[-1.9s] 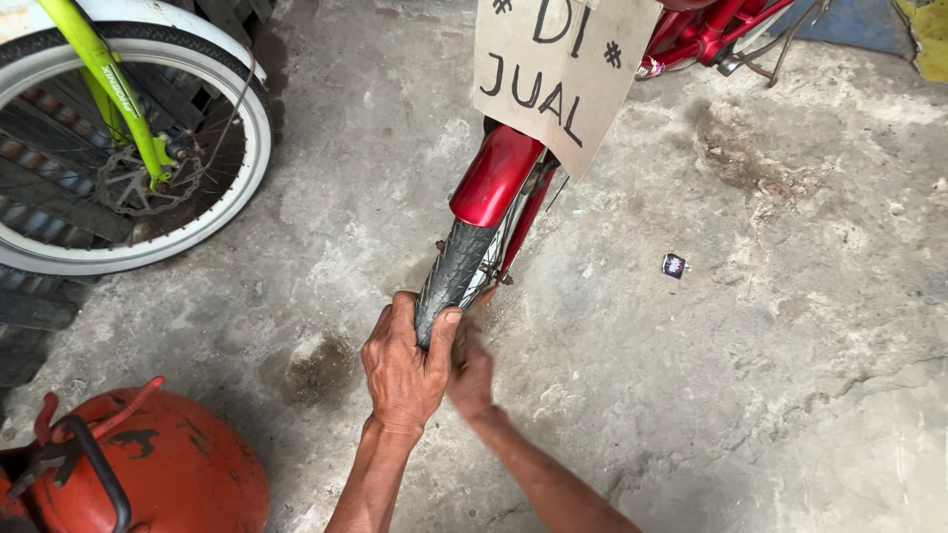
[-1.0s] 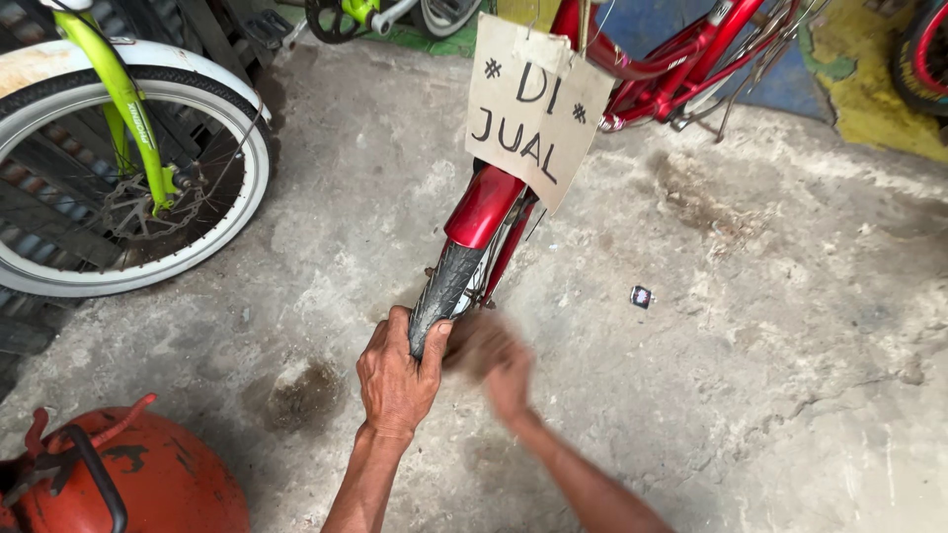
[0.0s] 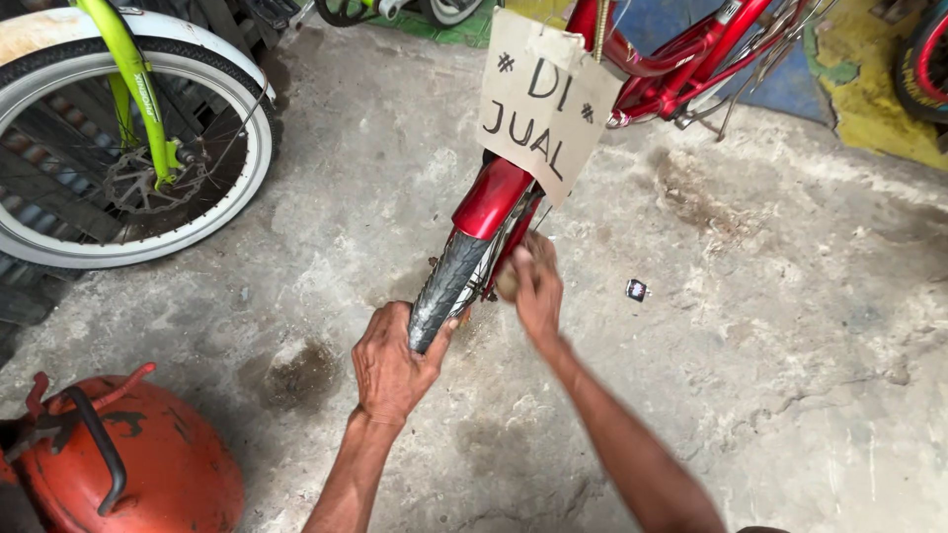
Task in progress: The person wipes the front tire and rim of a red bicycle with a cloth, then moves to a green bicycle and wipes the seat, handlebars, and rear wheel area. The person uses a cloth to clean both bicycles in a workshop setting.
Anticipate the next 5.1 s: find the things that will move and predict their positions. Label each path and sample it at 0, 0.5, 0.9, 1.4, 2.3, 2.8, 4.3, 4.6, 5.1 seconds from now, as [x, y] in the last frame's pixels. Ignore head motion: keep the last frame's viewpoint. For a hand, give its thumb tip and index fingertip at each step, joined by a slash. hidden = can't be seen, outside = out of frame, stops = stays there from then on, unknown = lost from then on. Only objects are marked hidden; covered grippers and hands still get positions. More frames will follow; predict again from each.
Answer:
brown cleaning cloth: [514, 275] [459, 365] [480, 321] [474, 330] [444, 388] [425, 423] [512, 284] [509, 310] [468, 318]
right hand: [522, 261]/[525, 256] [429, 364]/[427, 351] [469, 344]/[463, 332] [475, 329]/[480, 319] [403, 379]/[415, 353] [415, 408]/[411, 400] [504, 252]/[517, 263] [525, 290]/[517, 287] [437, 314]/[438, 300]

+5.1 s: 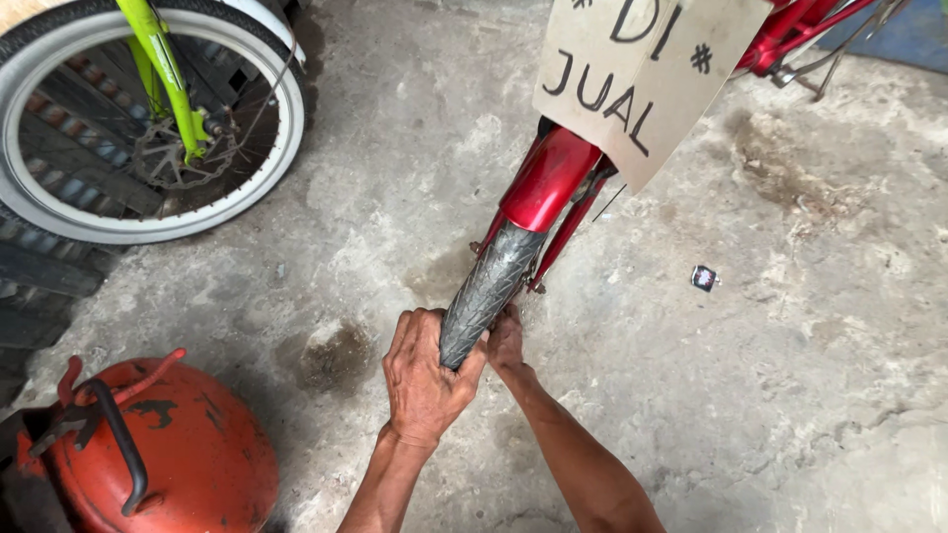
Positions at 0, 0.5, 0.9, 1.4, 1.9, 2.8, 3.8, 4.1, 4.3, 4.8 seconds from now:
brown cleaning cloth: [505, 315] [497, 340] [489, 363] [477, 396] [493, 346] [550, 323] [463, 431] [520, 369] [577, 308] [556, 286]
red bicycle with cardboard sign: [554, 175] [554, 178] [557, 175] [556, 174] [556, 174] [568, 162] [562, 156] [567, 159] [573, 159] [573, 152]
left hand: [479, 336]/[449, 327] [479, 340]/[450, 334] [478, 339]/[447, 333] [485, 335]/[447, 328] [491, 341]/[453, 330] [484, 323]/[468, 285] [475, 313]/[484, 304] [472, 321]/[472, 304] [461, 381]/[406, 328] [443, 395]/[421, 377]
right hand: [472, 309]/[473, 293] [438, 363]/[447, 354] [429, 401]/[432, 406] [472, 357]/[468, 377] [501, 343]/[486, 335] [556, 317]/[553, 292] [461, 418]/[449, 404] [528, 350]/[523, 344] [570, 292]/[578, 269] [544, 252]/[556, 259]

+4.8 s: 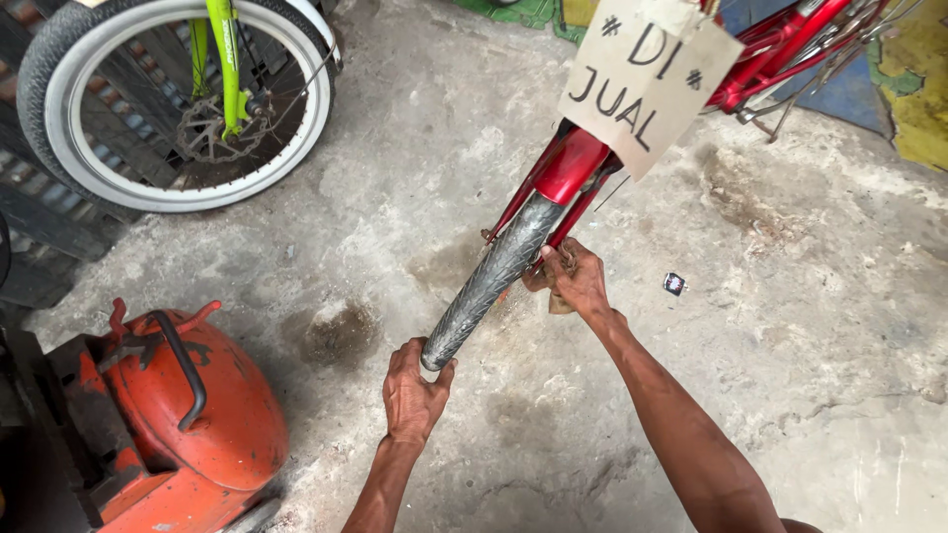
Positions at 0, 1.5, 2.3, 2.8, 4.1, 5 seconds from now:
brown cleaning cloth: [551, 278] [512, 320] [472, 363] [442, 396] [475, 354] [522, 307]
left hand: [451, 364]/[432, 347] [484, 295]/[456, 287] stops
right hand: [544, 247]/[552, 255] [527, 303]/[518, 283] [435, 344]/[446, 334] [434, 364]/[433, 371] [477, 354]/[478, 318] [523, 301]/[524, 295]

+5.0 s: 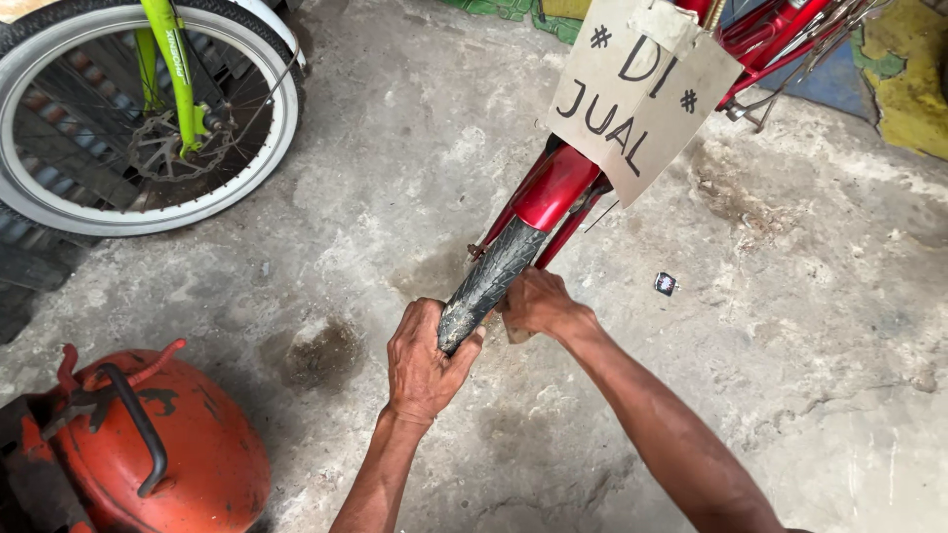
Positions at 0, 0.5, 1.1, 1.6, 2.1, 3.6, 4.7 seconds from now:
brown cleaning cloth: [514, 321] [516, 317] [515, 316] [524, 324] [488, 320] [475, 332] [437, 408]
right hand: [515, 315]/[515, 309] [520, 307]/[527, 309] [523, 312]/[521, 306] [542, 321]/[526, 301] [483, 316]/[474, 307] [454, 324]/[461, 336] [436, 389]/[436, 405]

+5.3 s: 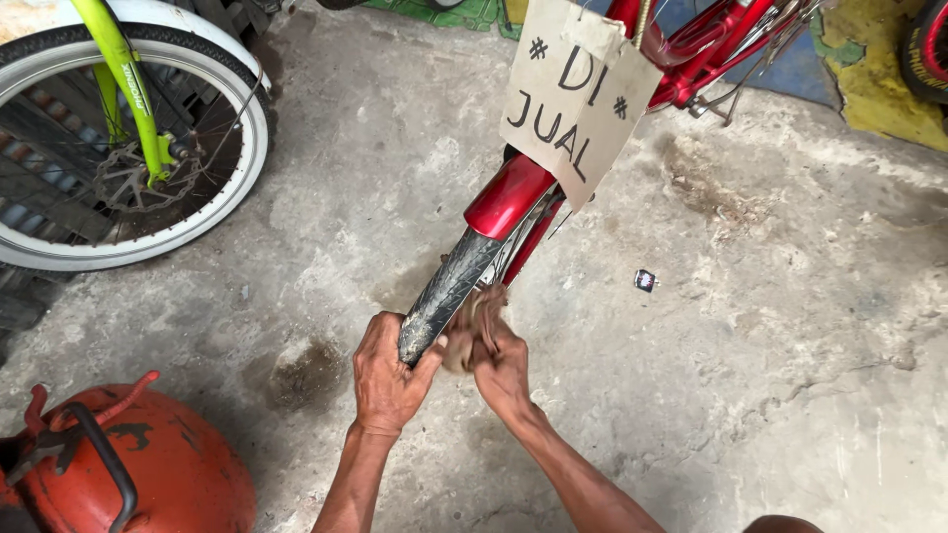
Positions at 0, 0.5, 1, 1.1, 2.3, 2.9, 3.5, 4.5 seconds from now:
brown cleaning cloth: [476, 327] [522, 286] [532, 287] [530, 292] hidden hidden [480, 347] [504, 318]
left hand: [442, 340]/[409, 335] [433, 367]/[380, 343] [476, 305]/[453, 285] [475, 305]/[453, 286] [471, 312]/[453, 295] stops
right hand: [482, 344]/[463, 329] [515, 248]/[516, 256] [525, 249]/[528, 258] [535, 256]/[533, 254] [425, 339]/[446, 315] [407, 401]/[416, 391] [462, 343]/[461, 347] [511, 323]/[511, 312]

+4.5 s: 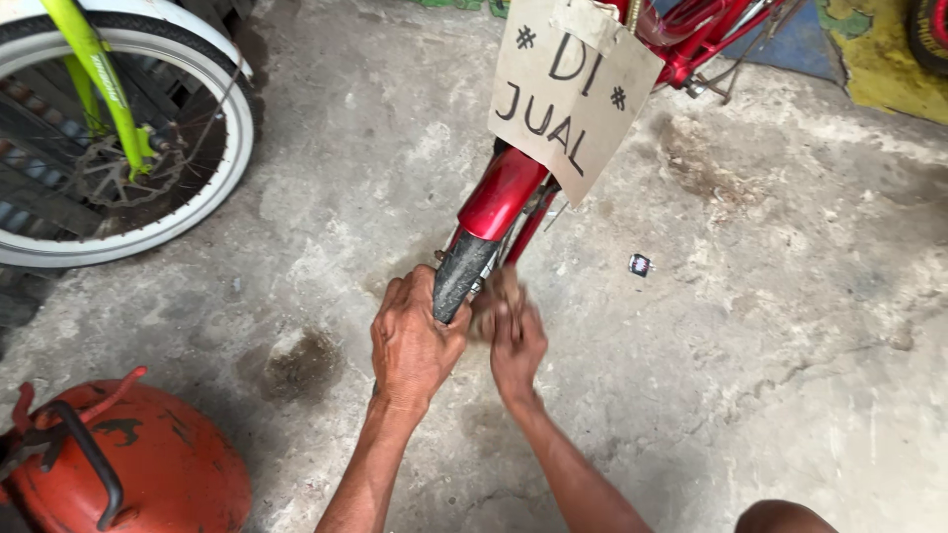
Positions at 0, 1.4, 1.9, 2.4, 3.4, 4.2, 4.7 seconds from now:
brown cleaning cloth: [496, 306] [535, 428] [448, 511] [402, 426] [507, 293] [481, 296] [511, 291]
red bicycle with cardboard sign: [507, 191] [607, 46] [607, 46] [607, 46] [586, 64] [588, 107] [600, 116]
left hand: [460, 303]/[437, 286] [514, 420]/[474, 395] [451, 530]/[460, 500] [367, 391]/[401, 374] [494, 298]/[509, 302] [486, 289]/[509, 298] [523, 317]/[520, 313]
right hand: [504, 311]/[503, 300] [548, 392]/[535, 379] outside/[461, 522] unknown

